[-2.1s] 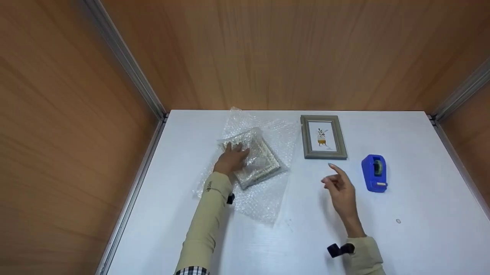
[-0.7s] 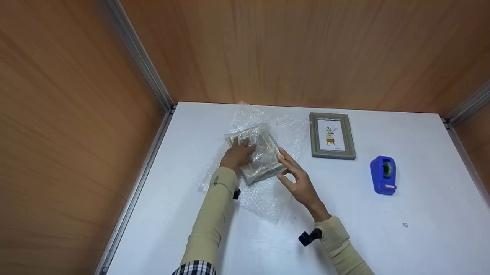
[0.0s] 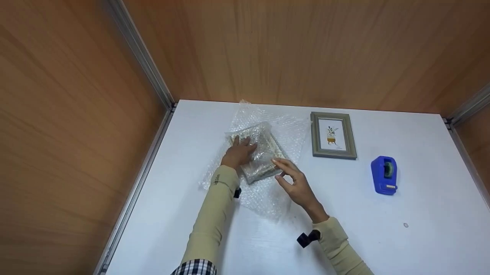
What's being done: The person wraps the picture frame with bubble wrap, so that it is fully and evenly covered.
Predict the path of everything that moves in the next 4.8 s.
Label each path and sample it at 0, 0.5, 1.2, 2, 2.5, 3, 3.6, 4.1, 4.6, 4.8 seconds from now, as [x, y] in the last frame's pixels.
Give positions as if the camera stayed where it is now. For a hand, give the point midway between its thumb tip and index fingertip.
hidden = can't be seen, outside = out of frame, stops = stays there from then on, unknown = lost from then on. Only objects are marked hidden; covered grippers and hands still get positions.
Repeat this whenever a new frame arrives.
right hand: [270, 167] [269, 169] [269, 169] [267, 167] [263, 167] [257, 153] [252, 151] [248, 149] [251, 144] [251, 146]

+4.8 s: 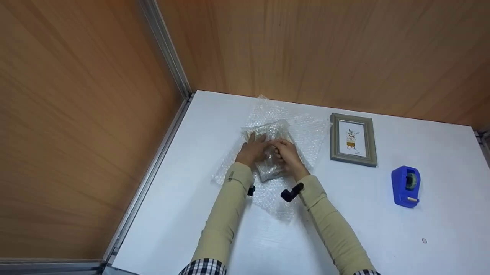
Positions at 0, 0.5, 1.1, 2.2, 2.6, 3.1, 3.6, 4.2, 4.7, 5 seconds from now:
right hand: [267, 143] [270, 151] [268, 150] [273, 149] [274, 147] [276, 145] [274, 143] [275, 150] stops

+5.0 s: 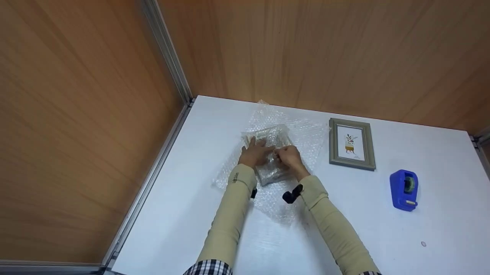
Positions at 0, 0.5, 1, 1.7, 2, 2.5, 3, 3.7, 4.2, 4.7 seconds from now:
right hand: [272, 154] [273, 158] [271, 153] [273, 162] [272, 164] [271, 164] [271, 161] [273, 158] [273, 161] [274, 164]

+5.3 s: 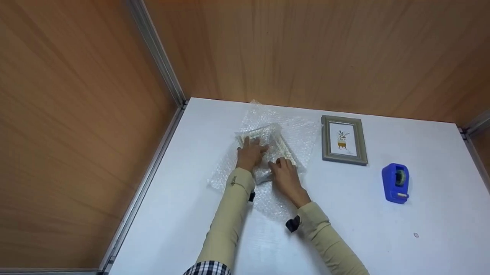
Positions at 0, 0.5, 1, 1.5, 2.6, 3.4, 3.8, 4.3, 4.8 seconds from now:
bubble-wrapped picture frame: [266, 154] [266, 154] [266, 154] [266, 154] [267, 154] [273, 153] [286, 158] [308, 168] [320, 182]
left hand: [263, 149] [263, 149] [261, 146] [251, 136] [244, 153] [250, 152] [262, 155] [280, 165] [292, 176]
right hand: [267, 166] [270, 168] [275, 162] [286, 155] [288, 152] [295, 152] [308, 159] [331, 173] [345, 190]

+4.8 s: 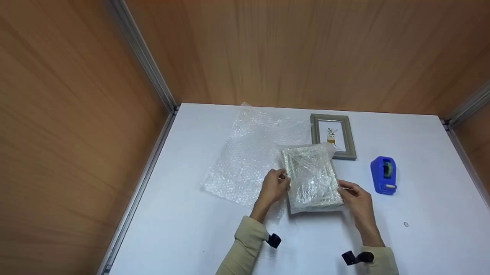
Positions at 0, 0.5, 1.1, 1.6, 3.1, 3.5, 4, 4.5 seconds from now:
bubble-wrapped picture frame: [312, 179] [326, 189] [339, 196] [341, 199] stops
left hand: [284, 175] [298, 182] [312, 187] [314, 190] [308, 158] [314, 155] [317, 155] [309, 144]
right hand: [335, 185] [350, 197] [363, 206] [365, 209] [371, 168] [358, 153] [351, 155] [354, 151]

